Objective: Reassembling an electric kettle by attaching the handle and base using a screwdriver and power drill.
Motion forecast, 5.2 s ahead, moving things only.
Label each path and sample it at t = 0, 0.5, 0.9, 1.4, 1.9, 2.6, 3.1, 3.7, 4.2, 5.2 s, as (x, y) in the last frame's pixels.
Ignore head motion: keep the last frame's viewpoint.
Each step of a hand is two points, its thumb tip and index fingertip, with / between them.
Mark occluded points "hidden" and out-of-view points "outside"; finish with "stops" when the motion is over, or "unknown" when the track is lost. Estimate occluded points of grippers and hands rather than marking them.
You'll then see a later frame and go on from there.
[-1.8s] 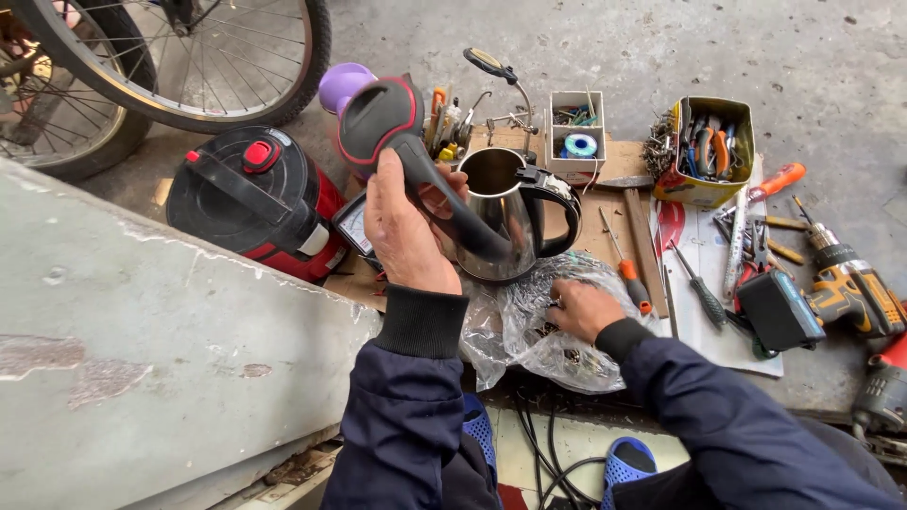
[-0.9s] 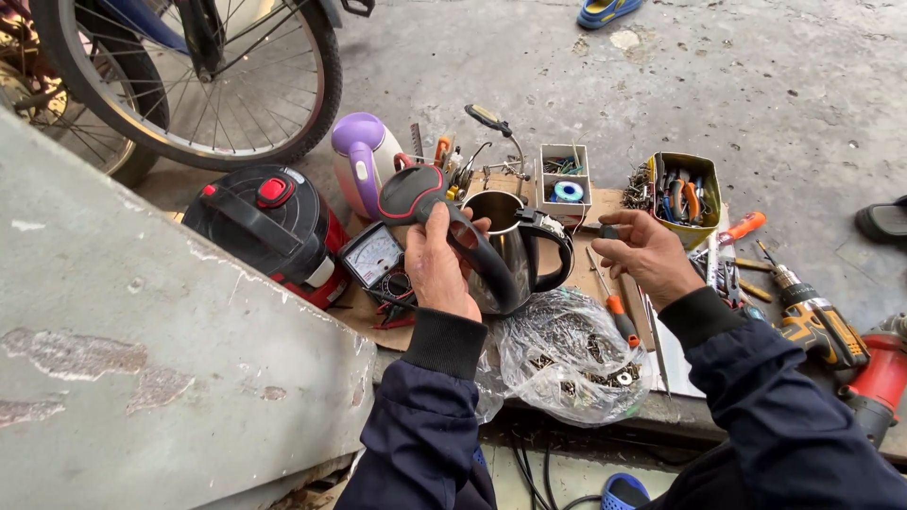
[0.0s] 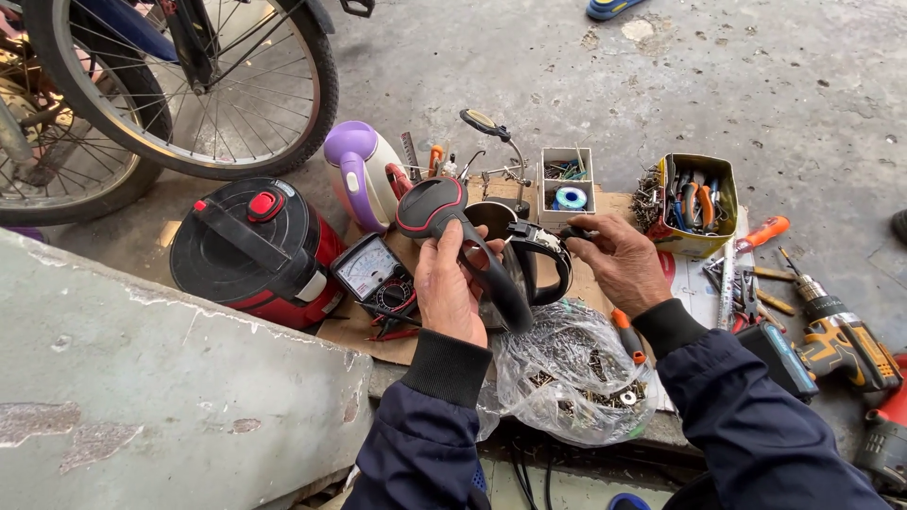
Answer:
black kettle lid and handle cover with red trim: (462, 235) (432, 222) (449, 224) (457, 223) (459, 223) (474, 216) (517, 205) (509, 222) (517, 221) (520, 226)
small black plastic switch piece: (574, 234) (557, 234) (554, 233) (547, 233) (542, 232) hidden hidden hidden hidden hidden
left hand: (457, 223)/(459, 225) (454, 228)/(446, 228) (468, 236)/(464, 239) (470, 235)/(471, 238) (472, 235)/(472, 237) (484, 217)/(478, 216) (465, 189)/(460, 198) (475, 207)/(455, 209) (473, 217)/(452, 217) (479, 241)/(462, 217)
right hand: (568, 240)/(571, 217) (550, 242)/(553, 221) (549, 240)/(549, 220) (548, 242)/(547, 221) (554, 242)/(550, 225) (542, 282)/(534, 260) (577, 281)/(581, 230) (579, 266)/(577, 220) (590, 273)/(590, 235) (567, 292)/(568, 272)

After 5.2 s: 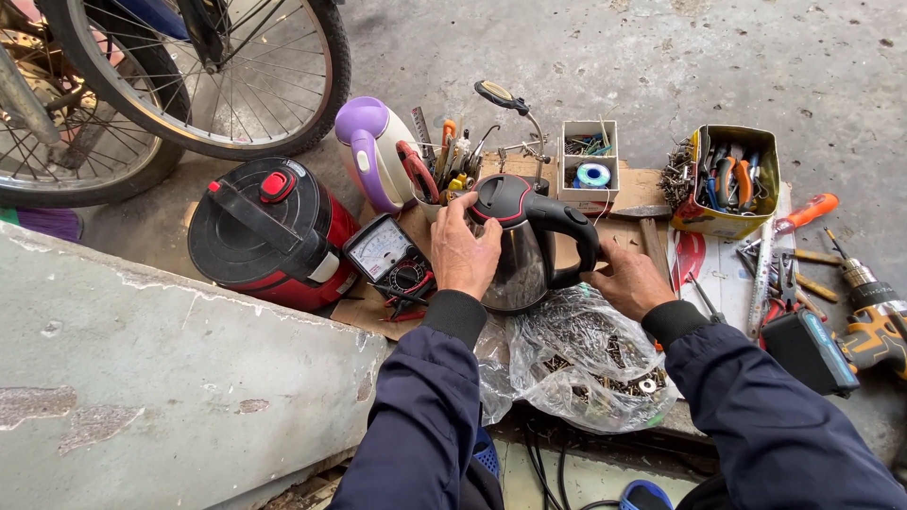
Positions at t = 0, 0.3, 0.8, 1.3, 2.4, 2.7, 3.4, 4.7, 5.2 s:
black kettle lid and handle cover with red trim: (536, 208) (534, 209) (484, 221) (490, 244) (494, 266) (513, 285) (469, 308) (441, 329) (440, 341)
stainless steel kettle body: (516, 261) (523, 258) (481, 261) (547, 303) (571, 317) (569, 314) (541, 301) (541, 319) (531, 327)
left hand: (491, 224)/(475, 199) (507, 236)/(501, 233) (566, 214)/(546, 256) (478, 214)/(491, 231) (442, 229)/(454, 246) (466, 249)/(486, 247) (452, 295)/(495, 288) (416, 347)/(476, 374) (399, 353)/(445, 372)
right hand: (585, 278)/(587, 257) (577, 278)/(583, 264) (561, 270)/(564, 243) (661, 297)/(645, 282) (642, 312)/(632, 291) (629, 321)/(622, 300) (553, 390)/(569, 360) (540, 426)/(575, 412) (538, 416)/(580, 388)

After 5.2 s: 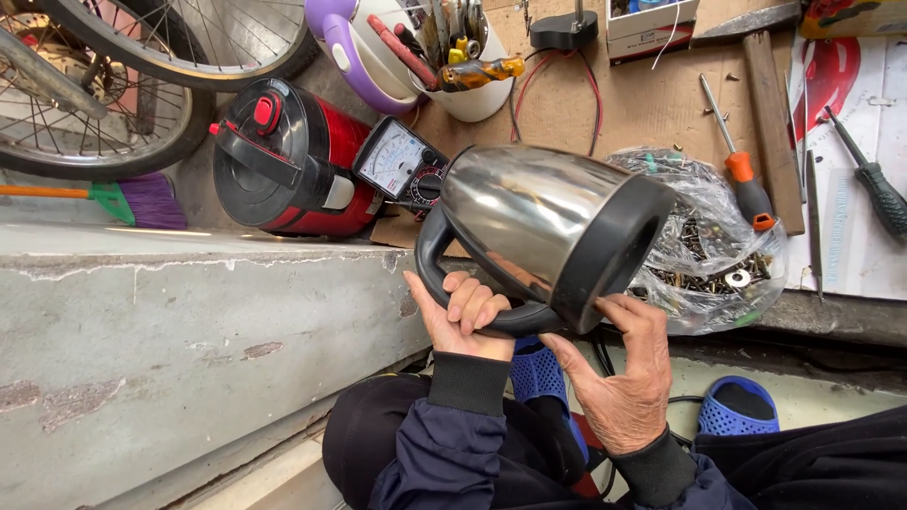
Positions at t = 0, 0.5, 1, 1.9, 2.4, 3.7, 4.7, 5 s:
black kettle lid and handle cover with red trim: (431, 262) (442, 255) (435, 252) (422, 228) (394, 232) (418, 220) stops
stainless steel kettle body: (546, 229) (550, 234) (543, 230) (531, 226) (465, 228) (456, 204) (451, 191) (454, 191)
orange and black screwdriver: (740, 169) (740, 169) (740, 169) (740, 169) (733, 163) (815, 151) stops
left hand: (402, 276)/(447, 293) (407, 277)/(445, 292) (399, 276)/(442, 289) (400, 268)/(468, 286) (400, 254)/(453, 253) (433, 219)/(467, 207) (425, 212)/(451, 197) (420, 211)/(443, 193)
right hand: (548, 336)/(600, 302) (572, 321)/(597, 302) (576, 318)/(599, 298) (537, 358)/(556, 328) (727, 174)/(735, 174) (665, 183)/(666, 169) (698, 105)/(716, 104) (647, 124)/(645, 135)

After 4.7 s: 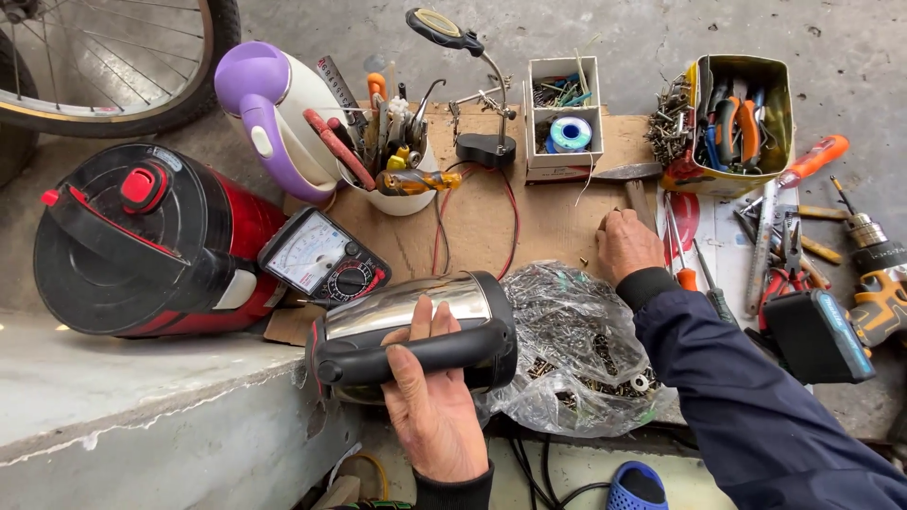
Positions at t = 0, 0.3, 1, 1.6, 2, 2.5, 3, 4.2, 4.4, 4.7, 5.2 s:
black kettle lid and handle cover with red trim: (380, 363) (376, 360) (362, 385) (353, 384) (354, 388) (374, 370) (369, 384) (372, 374) (363, 374) (353, 381) (337, 387)
stainless steel kettle body: (418, 329) (421, 329) (407, 364) (400, 362) (402, 366) (407, 347) (406, 364) (406, 361) (397, 368) (387, 374) (377, 383)
yellow and black cordless drill: (876, 300) (876, 300) (876, 300) (876, 300) (876, 300) (876, 300) (876, 300) outside outside outside outside
left hand: (392, 357)/(413, 331) (384, 356)/(405, 328) (379, 374)/(395, 356) (361, 372)/(383, 348) (364, 373)/(384, 349) (432, 344)/(426, 336) (424, 359)/(441, 341) (434, 354)/(442, 337) (433, 361)/(447, 341) (423, 372)/(437, 348) (421, 376)/(432, 380)
right hand: (597, 232)/(610, 232) (583, 260)/(582, 269) (505, 340)/(507, 338) (507, 346)/(494, 336) (497, 374)/(491, 346) (496, 372)/(485, 346) (654, 279)/(681, 339) outside outside outside outside

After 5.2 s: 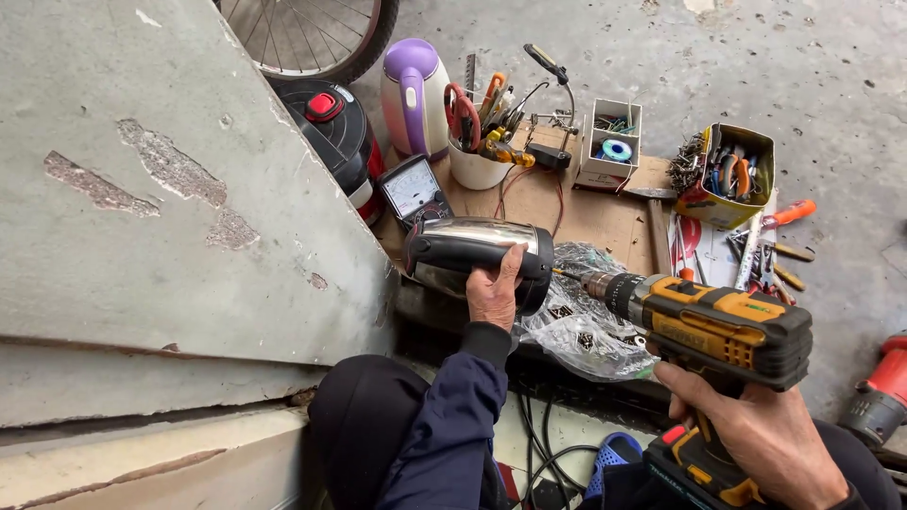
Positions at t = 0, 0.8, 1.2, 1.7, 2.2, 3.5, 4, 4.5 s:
yellow and black cordless drill: (709, 347) (700, 343) (694, 343) (696, 343) (695, 345) (695, 345) (706, 338) (705, 319)
right hand: (665, 367)/(670, 340) (652, 358)/(641, 346) (645, 355)/(639, 335) (648, 354)/(645, 354) (645, 355)/(638, 354) (647, 354)/(634, 346) (667, 345)/(660, 325) (656, 341)/(665, 350)

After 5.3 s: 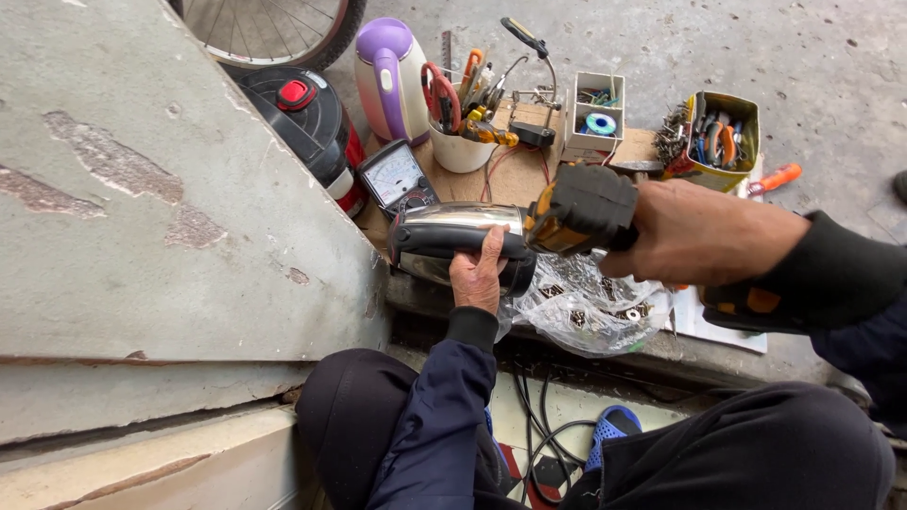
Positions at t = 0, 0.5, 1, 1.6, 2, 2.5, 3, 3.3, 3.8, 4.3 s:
yellow and black cordless drill: (595, 213) (591, 212) (587, 216) (587, 211) (586, 216) (585, 217) (588, 222) (586, 223) (567, 229) (559, 228)
left hand: (499, 230)/(508, 229) (504, 231)/(497, 230) (506, 232)/(495, 233) (503, 231)/(493, 233) (504, 232)/(491, 233) (505, 230)/(493, 229) (503, 232)/(492, 234) (504, 231)/(492, 233) (495, 229)/(487, 262) (486, 232)/(481, 269)
right hand: (599, 273)/(591, 235) (590, 247)/(586, 233) (596, 255)/(581, 231) (609, 250)/(598, 234) (611, 259)/(585, 234) (606, 257)/(591, 233) (614, 263)/(587, 234) (612, 263)/(584, 233) (614, 267)/(580, 229) (603, 271)/(579, 233)

